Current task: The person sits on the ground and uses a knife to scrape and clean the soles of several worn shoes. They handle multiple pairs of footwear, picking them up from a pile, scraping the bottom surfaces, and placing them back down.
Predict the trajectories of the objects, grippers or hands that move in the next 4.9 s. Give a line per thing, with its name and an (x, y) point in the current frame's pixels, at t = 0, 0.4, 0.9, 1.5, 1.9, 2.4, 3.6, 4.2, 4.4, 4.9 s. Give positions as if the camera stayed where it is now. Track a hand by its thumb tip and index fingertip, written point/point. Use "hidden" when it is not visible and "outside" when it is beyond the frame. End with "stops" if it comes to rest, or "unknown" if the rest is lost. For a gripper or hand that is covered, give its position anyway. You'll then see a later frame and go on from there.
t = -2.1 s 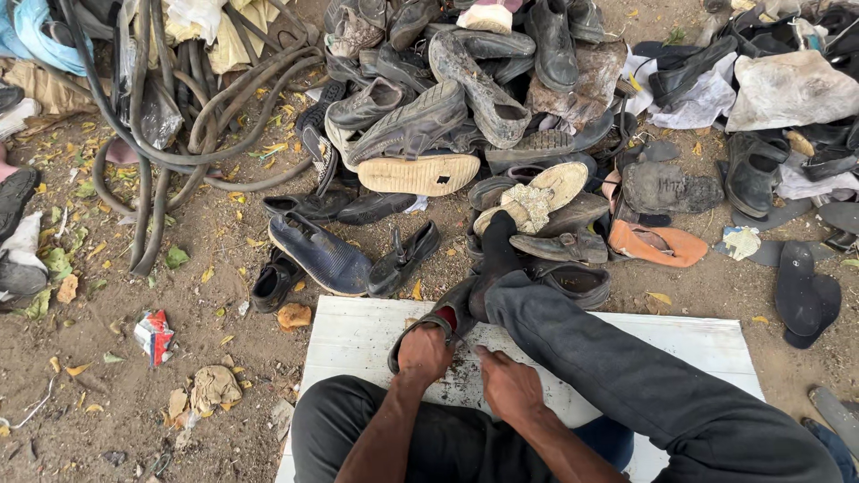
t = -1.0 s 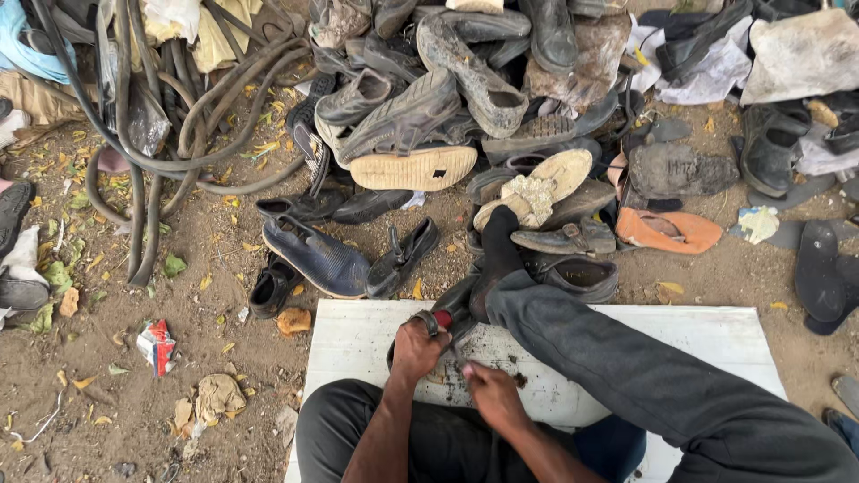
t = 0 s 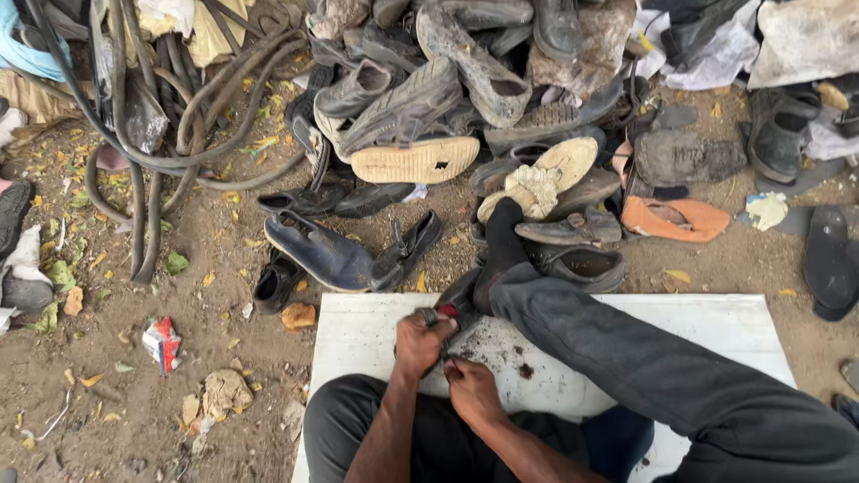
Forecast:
knife with pink handle: (447, 358) (448, 401) (497, 390) (537, 429) (523, 428) (521, 399) (482, 330) (498, 318) (493, 318) (476, 317)
black shoe with red insole: (448, 313) (452, 318) (473, 348) (513, 363) (512, 352) (518, 345) (438, 348) (451, 324) (454, 325) (458, 326)
left hand: (451, 323)/(450, 319) (453, 343)/(434, 338) (496, 360)/(485, 360) (523, 364)/(524, 374) (521, 352)/(524, 348) (529, 336)/(532, 334) (461, 311)/(452, 315) (477, 308)/(467, 303) (473, 305)/(466, 303) (458, 301)/(461, 299)
right hand: (452, 382)/(449, 384) (455, 417)/(451, 415) (500, 391)/(496, 391) (536, 436)/(534, 423) (526, 440)/(523, 429) (503, 404)/(498, 397) (489, 342)/(484, 336) (500, 336)/(497, 330) (495, 328)/(494, 322) (484, 332)/(482, 326)

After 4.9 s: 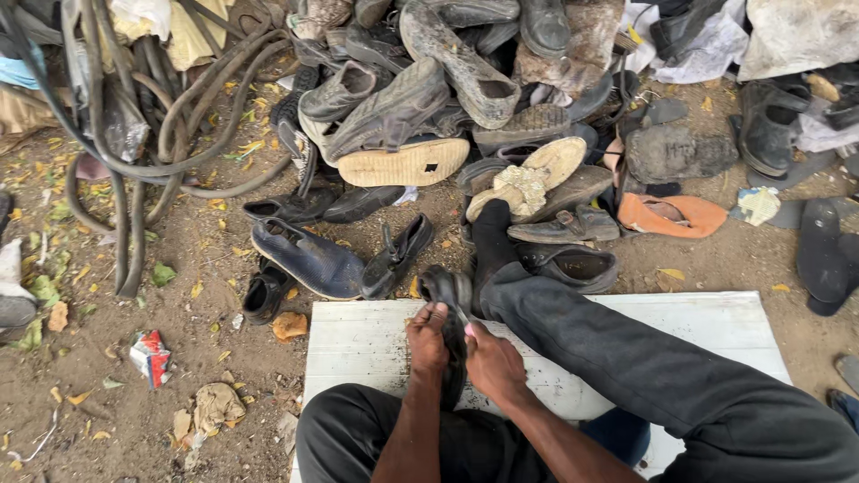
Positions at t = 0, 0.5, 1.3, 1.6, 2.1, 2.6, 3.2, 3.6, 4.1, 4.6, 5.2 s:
knife with pink handle: (464, 322) (484, 332) (477, 346) (481, 362) (468, 341) (477, 378) (473, 363) (477, 381) (467, 408) (474, 426) (457, 440)
black shoe with red insole: (446, 331) (447, 332) (450, 331) (449, 331) (449, 331) (453, 339) (444, 332) (449, 334) (458, 345) (462, 353) (458, 360)
left hand: (445, 305)/(449, 304) (470, 312)/(465, 312) (454, 312)/(457, 306) (448, 311)/(450, 307) (441, 311)/(442, 311) (455, 320)/(446, 311) (463, 368)/(458, 367) (466, 364)/(459, 362) (469, 359)/(463, 356) (461, 351)/(462, 351) (428, 339)/(431, 341)
right hand: (472, 337)/(470, 331) (488, 343)/(489, 334) (479, 361)/(481, 355) (480, 370)/(483, 354) (475, 366)/(479, 352) (482, 386)/(481, 378) (478, 375)/(475, 370) (480, 391)/(480, 386) (469, 419)/(468, 421) (472, 449)/(467, 454) (456, 464)/(449, 464)

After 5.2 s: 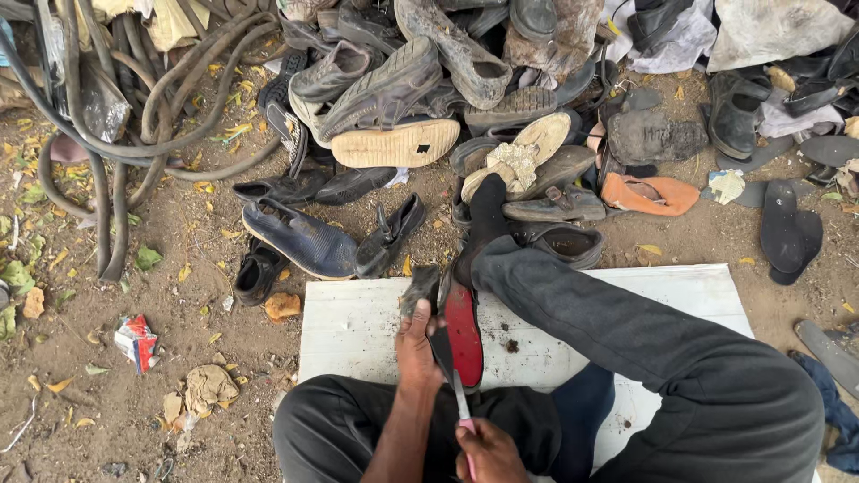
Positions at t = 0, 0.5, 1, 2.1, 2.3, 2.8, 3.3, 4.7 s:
knife with pink handle: (462, 404) (443, 311) (451, 339) (471, 358) (490, 344) (482, 344) (492, 339) (477, 352)
black leather shoe upper with buckle: (424, 306) (403, 306) (405, 306) (357, 319) (398, 306) (407, 306) (410, 301) outside
left hand: (431, 307)/(433, 310) (435, 321)/(410, 320) (428, 317)/(418, 328) (404, 322)/(382, 319) (438, 320)/(421, 311) (461, 348)/(425, 305) (475, 358)/(430, 310) (813, 272)/(813, 204)
right hand: (461, 425)/(455, 426) (448, 318)/(449, 319) (456, 347)/(456, 350) (484, 368)/(484, 369) (498, 360)/(498, 355) (493, 353)/(485, 350) (500, 352)/(500, 344) (494, 359)/(492, 362)

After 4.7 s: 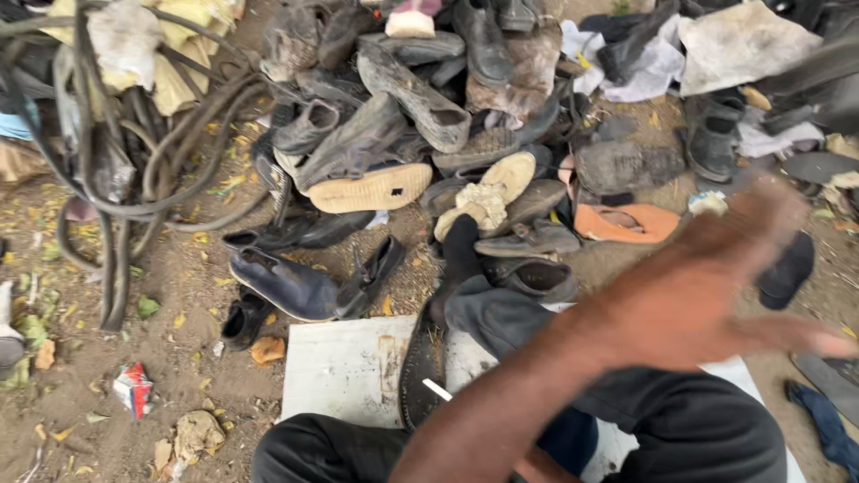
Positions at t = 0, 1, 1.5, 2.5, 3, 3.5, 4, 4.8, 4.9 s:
knife with pink handle: (443, 393) (451, 366) (442, 367) (433, 376) (424, 355) (423, 353) (414, 352) (402, 358) (403, 374)
black shoe with red insole: (424, 362) outside hidden hidden hidden hidden hidden hidden hidden
small black strap shoe: (372, 276) (372, 276) (371, 268) (396, 332) (395, 333) (397, 335) (409, 328) stops
left hand: (722, 319)/(721, 247) (73, 356)/(82, 353) (360, 291)/(351, 292) (399, 346)/(387, 325) (398, 352)/(391, 339) (402, 352)/(391, 340) (397, 344)/(381, 335) stops
right hand: (460, 400)/(460, 403) (471, 390)/(467, 384) (462, 384)/(462, 378) (450, 402)/(451, 388) (429, 366)/(432, 353) (429, 372)/(433, 364) (420, 368)/(422, 362) (403, 376)/(398, 385) (403, 381)/(396, 384)

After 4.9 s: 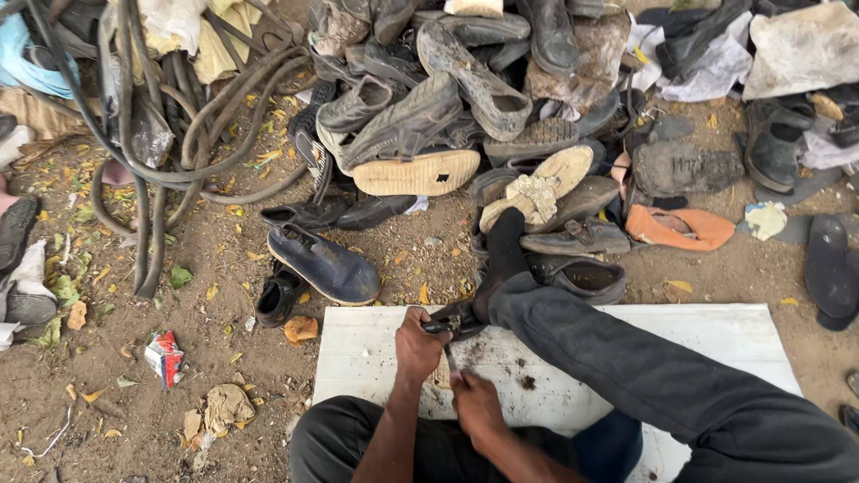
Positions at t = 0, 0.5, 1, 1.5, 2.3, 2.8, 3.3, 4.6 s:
knife with pink handle: (451, 364) (441, 371) (451, 378) (488, 372) (506, 402) (517, 398) (515, 414) (501, 338)
small black strap shoe: (452, 321) (453, 328) (455, 329) (476, 339) (487, 350) (499, 351) (505, 353) (438, 335)
left hand: (449, 331)/(428, 321) (450, 332)/(427, 319) (440, 353)/(436, 348) (482, 351)/(472, 359) (490, 352)/(484, 360) (494, 346)/(496, 344) (489, 340)/(488, 347) (487, 327)/(481, 316)
right hand: (451, 370)/(443, 373) (441, 382)/(434, 381) (451, 388)/(447, 386) (493, 387)/(492, 391) (508, 414)/(510, 414) (516, 417)/(517, 423) (507, 423)/(500, 427) (506, 351)/(504, 359)

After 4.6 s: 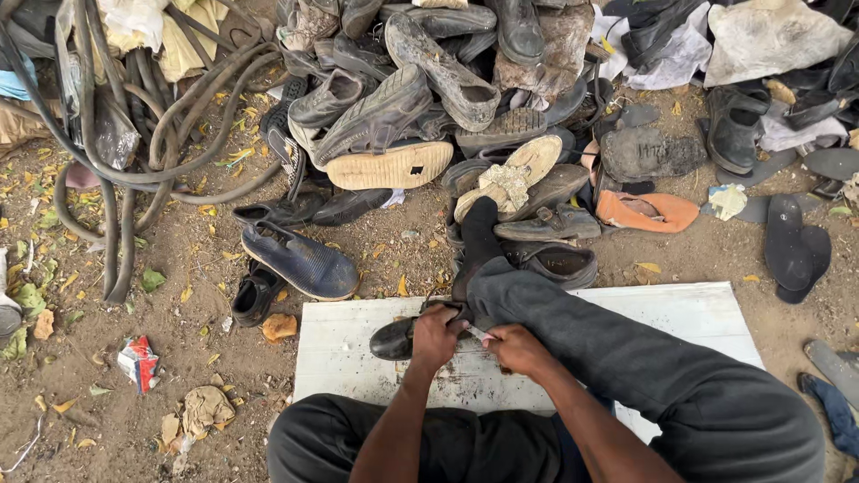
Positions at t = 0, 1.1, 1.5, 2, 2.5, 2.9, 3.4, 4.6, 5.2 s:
knife with pink handle: (479, 334) (462, 354) (455, 361) (477, 355) (479, 364) (473, 355) (467, 381) (479, 366) (483, 411)
small black strap shoe: (417, 334) (417, 329) (419, 334) (427, 343) (441, 340) (443, 336) (436, 341) (449, 326) (465, 337)
left hand: (464, 324)/(459, 313) (452, 318)/(449, 318) (445, 312)/(445, 308) (461, 319)/(447, 313) (450, 324)/(444, 325) (455, 332)/(445, 323) (447, 333)/(444, 329) (467, 355)/(458, 351) (472, 358)/(470, 361)
right hand: (484, 346)/(483, 354) (463, 373)/(464, 377) (457, 376)/(456, 379) (478, 359)/(478, 356) (476, 369)/(478, 371) (471, 367)/(473, 368) (466, 383)/(465, 377) (478, 378)/(479, 382) (482, 416)/(484, 412)

